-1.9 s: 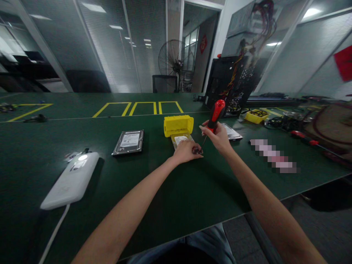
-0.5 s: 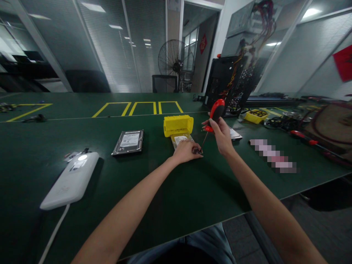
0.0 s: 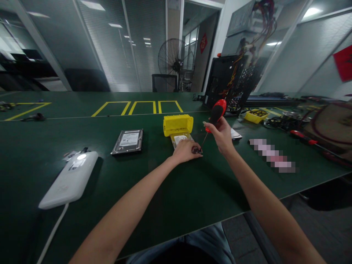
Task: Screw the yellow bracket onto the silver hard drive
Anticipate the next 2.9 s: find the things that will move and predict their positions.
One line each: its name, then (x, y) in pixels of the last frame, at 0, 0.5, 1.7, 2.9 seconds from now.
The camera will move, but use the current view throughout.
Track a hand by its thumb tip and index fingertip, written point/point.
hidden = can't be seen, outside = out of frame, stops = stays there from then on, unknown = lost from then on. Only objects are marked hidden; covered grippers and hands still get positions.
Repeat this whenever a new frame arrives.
red and black screwdriver: (212, 122) (225, 120) (212, 138) (202, 146)
left hand: (202, 156)/(200, 152) (203, 153)/(201, 137) (178, 160)/(173, 140) (180, 160)/(175, 141)
right hand: (205, 124)/(210, 120) (218, 116)/(223, 115) (205, 131)/(211, 129) (200, 136)/(200, 133)

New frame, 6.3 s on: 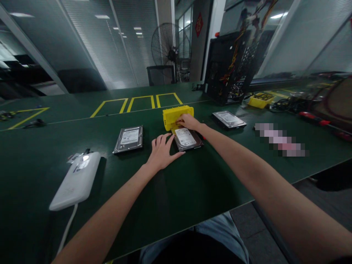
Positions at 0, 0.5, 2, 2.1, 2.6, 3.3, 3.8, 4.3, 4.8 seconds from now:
left hand: (183, 152)/(174, 135) (183, 152)/(175, 135) (181, 152)/(175, 150) (181, 152)/(175, 151) stops
right hand: (179, 123)/(175, 122) (179, 123)/(176, 123) (183, 149)/(177, 147) (184, 148)/(175, 143) (185, 147)/(179, 145) (184, 147)/(178, 144) (185, 148)/(181, 146) (185, 150)/(181, 148) (186, 149)/(180, 149)

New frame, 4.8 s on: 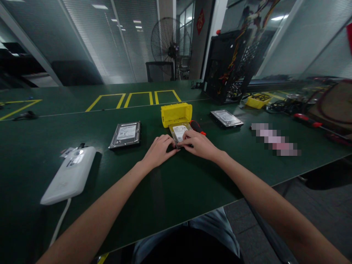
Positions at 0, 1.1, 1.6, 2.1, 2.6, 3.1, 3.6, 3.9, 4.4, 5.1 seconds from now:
red and black screwdriver: (202, 133) (209, 113) (188, 113) (191, 109) (187, 112) (187, 112) (186, 113) (186, 113) stops
right hand: (183, 146)/(177, 146) (208, 104)/(201, 107) (182, 105)/(182, 104) (186, 102)/(185, 97) (181, 106)/(178, 101) (180, 106)/(178, 101) (178, 108)/(177, 102) (175, 110)/(177, 104) (177, 109)/(172, 106) (173, 112)/(173, 108)

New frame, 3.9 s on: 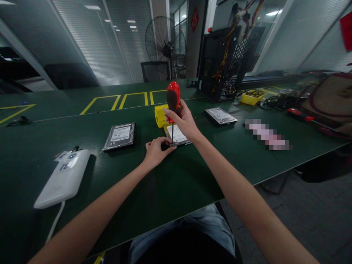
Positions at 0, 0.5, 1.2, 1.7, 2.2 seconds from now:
right hand: (164, 110)/(167, 104) (166, 109)/(162, 106) (163, 112)/(163, 108) (166, 113)/(161, 107) (163, 114)/(168, 107)

